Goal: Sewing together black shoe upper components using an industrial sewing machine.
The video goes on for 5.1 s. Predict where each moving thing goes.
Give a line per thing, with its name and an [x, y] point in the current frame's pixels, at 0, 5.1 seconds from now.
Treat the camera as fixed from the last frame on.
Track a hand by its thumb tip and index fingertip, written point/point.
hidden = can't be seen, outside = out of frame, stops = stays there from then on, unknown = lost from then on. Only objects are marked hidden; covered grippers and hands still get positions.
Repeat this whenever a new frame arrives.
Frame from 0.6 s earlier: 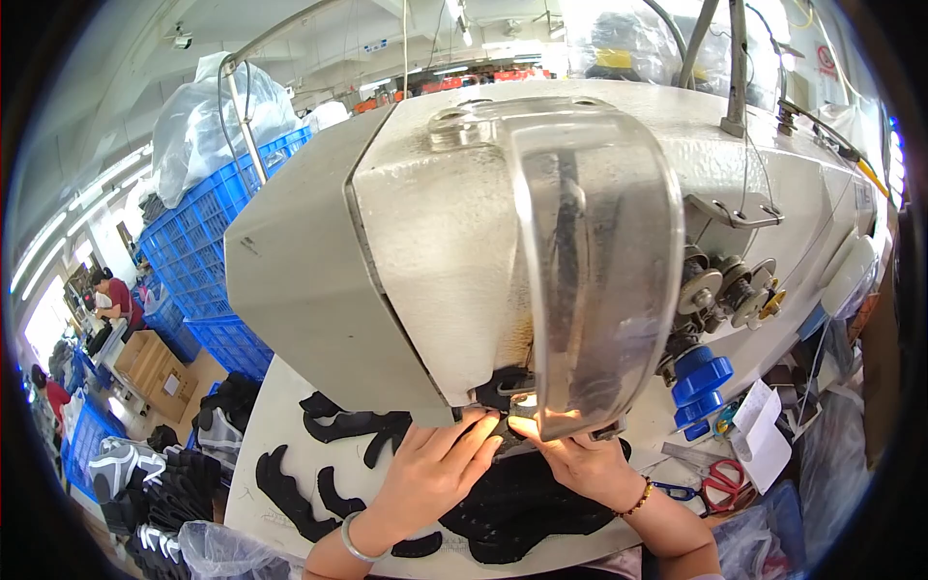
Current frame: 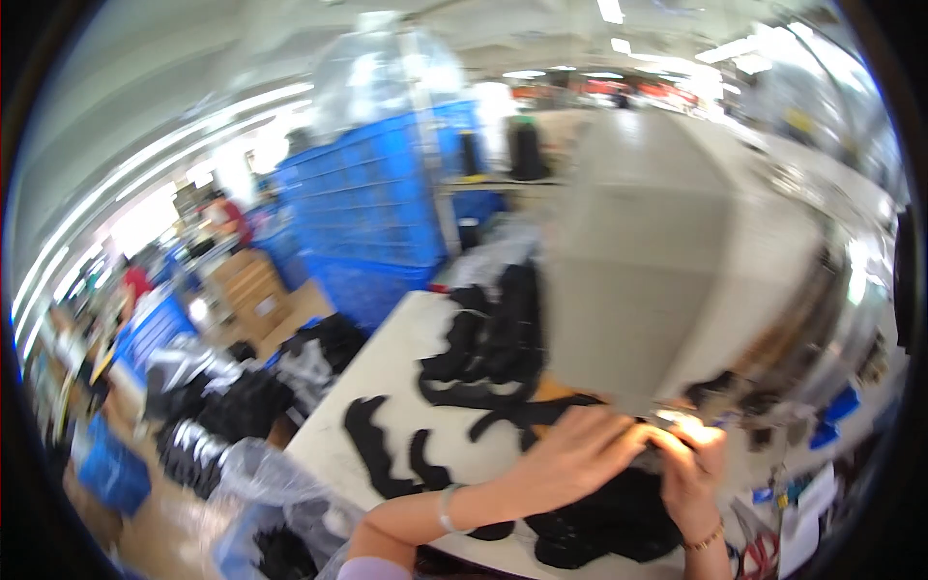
black shoe upper piece: [647, 452] [666, 418]
left hand: [619, 460]/[642, 426] [636, 440]/[640, 415]

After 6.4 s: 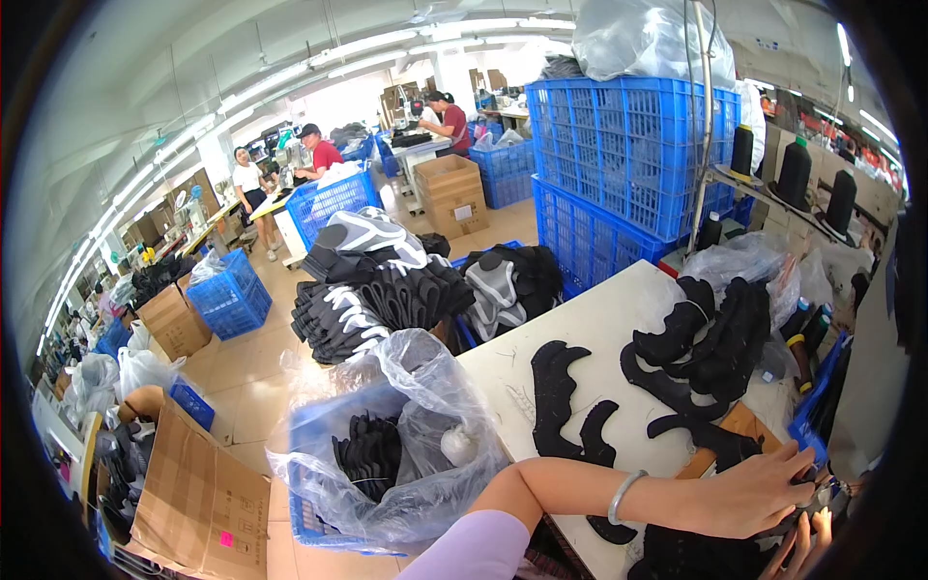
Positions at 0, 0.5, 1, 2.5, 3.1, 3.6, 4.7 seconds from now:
black shoe upper piece: [805, 502] [809, 494] [774, 516] stops
left hand: [775, 515]/[796, 496] [777, 511]/[794, 491] [767, 510]/[783, 493] [737, 517]/[781, 512] [747, 520]/[781, 512] [753, 525]/[782, 512] [762, 523]/[789, 502]
right hand: [796, 528]/[809, 511] [796, 527]/[808, 509] [777, 533]/[786, 518] [763, 539]/[773, 531] [762, 542]/[772, 530] [763, 541]/[774, 524] [766, 541]/[781, 518]

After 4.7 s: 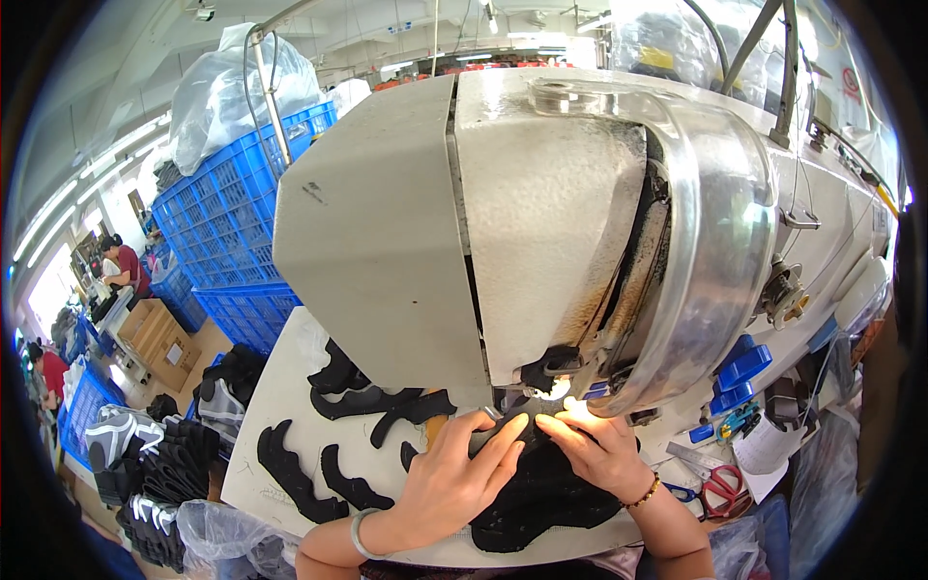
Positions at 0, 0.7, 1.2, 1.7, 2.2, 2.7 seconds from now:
black shoe upper piece: [528, 426] [525, 424] [536, 424] [551, 388] [548, 389] [549, 376]
left hand: [514, 449]/[516, 420] [511, 435]/[515, 403] [522, 430]/[520, 400] [538, 426]/[527, 400] [537, 421]/[525, 397] [550, 411]/[540, 380]
right hand: [562, 438]/[540, 424] [551, 430]/[534, 415] [567, 425]/[548, 410] [597, 407]/[587, 386] [568, 410]/[562, 387] [563, 411]/[558, 385]

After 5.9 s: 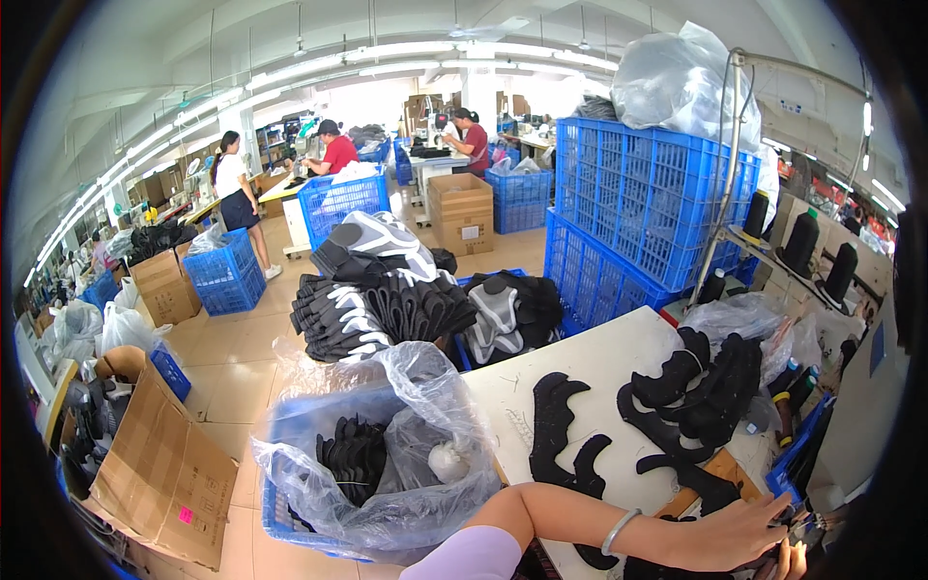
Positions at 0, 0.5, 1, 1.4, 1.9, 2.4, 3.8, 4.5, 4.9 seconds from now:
black shoe upper piece: [790, 528] [789, 531] [784, 529] [784, 529] [780, 547] [764, 539] [751, 546] [753, 543] [757, 541]
left hand: [754, 552]/[769, 534] [752, 554]/[773, 534] [754, 554]/[768, 535] [753, 552]/[768, 531] [754, 558]/[776, 537] [751, 540]/[774, 530] [745, 541]/[770, 532] [747, 538]/[771, 530] [750, 524]/[773, 520]
right hand: [770, 561]/[788, 539] [770, 562]/[788, 541] [767, 561]/[786, 540] [766, 559]/[784, 541] [762, 570]/[783, 551] [744, 568]/[763, 550] stops

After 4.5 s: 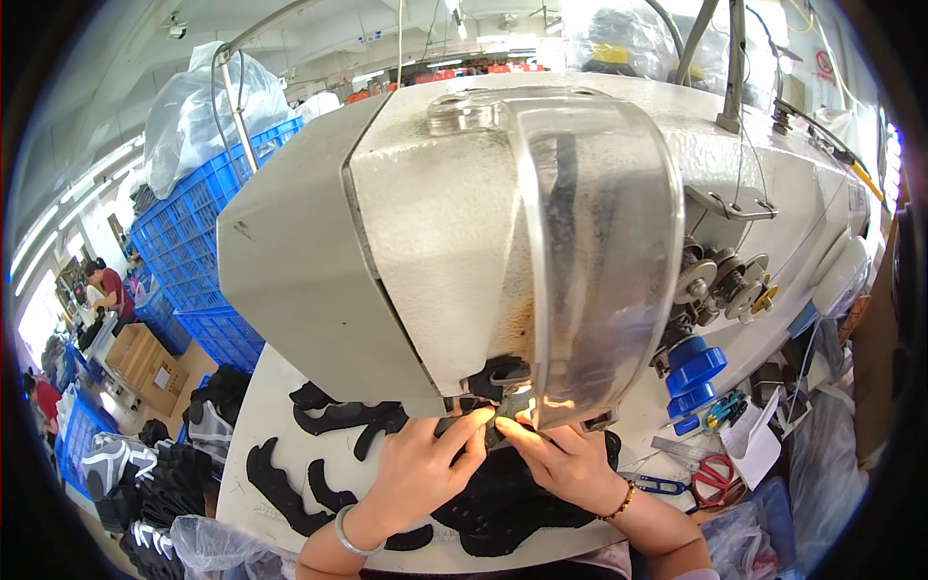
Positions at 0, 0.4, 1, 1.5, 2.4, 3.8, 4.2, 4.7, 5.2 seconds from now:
black shoe upper piece: [492, 429] [490, 427] [474, 437] [477, 440] [482, 441] [493, 454] [488, 461] [496, 458] [496, 465]
left hand: [478, 433]/[488, 412] [456, 429]/[473, 408] [450, 446]/[470, 426] [443, 454]/[465, 428] [462, 456]/[478, 427] [471, 448]/[486, 425] [471, 454]/[489, 433] [475, 452]/[490, 429] [468, 446]/[481, 410]
right hand: [523, 443]/[502, 426] [523, 444]/[503, 424] [467, 454]/[459, 465] [465, 456]/[457, 473] [479, 456]/[472, 472] [522, 469]/[502, 462] [520, 478]/[506, 459] [532, 466]/[510, 453] [524, 461]/[508, 448]

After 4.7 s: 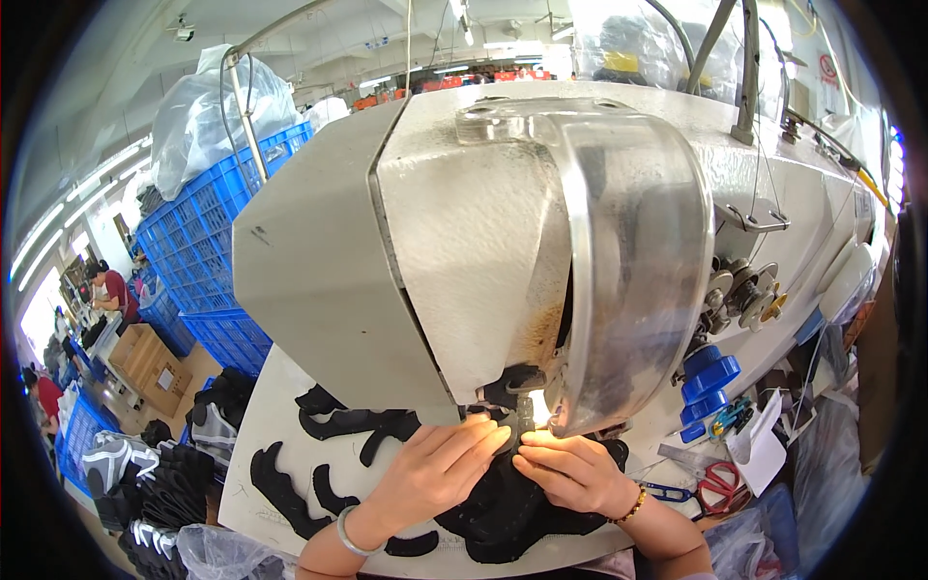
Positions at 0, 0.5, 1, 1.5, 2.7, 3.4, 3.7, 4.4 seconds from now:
black shoe upper piece: [505, 464] [505, 472] [511, 468] [502, 455] [509, 451] [511, 442] [514, 444] [526, 443]
left hand: [484, 458]/[500, 435] [477, 452]/[491, 416] [490, 452]/[498, 435] [485, 457]/[494, 447] [481, 447]/[498, 427] [492, 447]/[501, 427] [497, 439]/[505, 423] [507, 440]/[511, 424]
right hand: [541, 472]/[520, 459] [533, 467]/[517, 455] [539, 470]/[522, 458] [530, 472]/[516, 471] [535, 461]/[518, 447] [543, 471]/[519, 447] [558, 479]/[524, 447] [539, 456]/[539, 436]

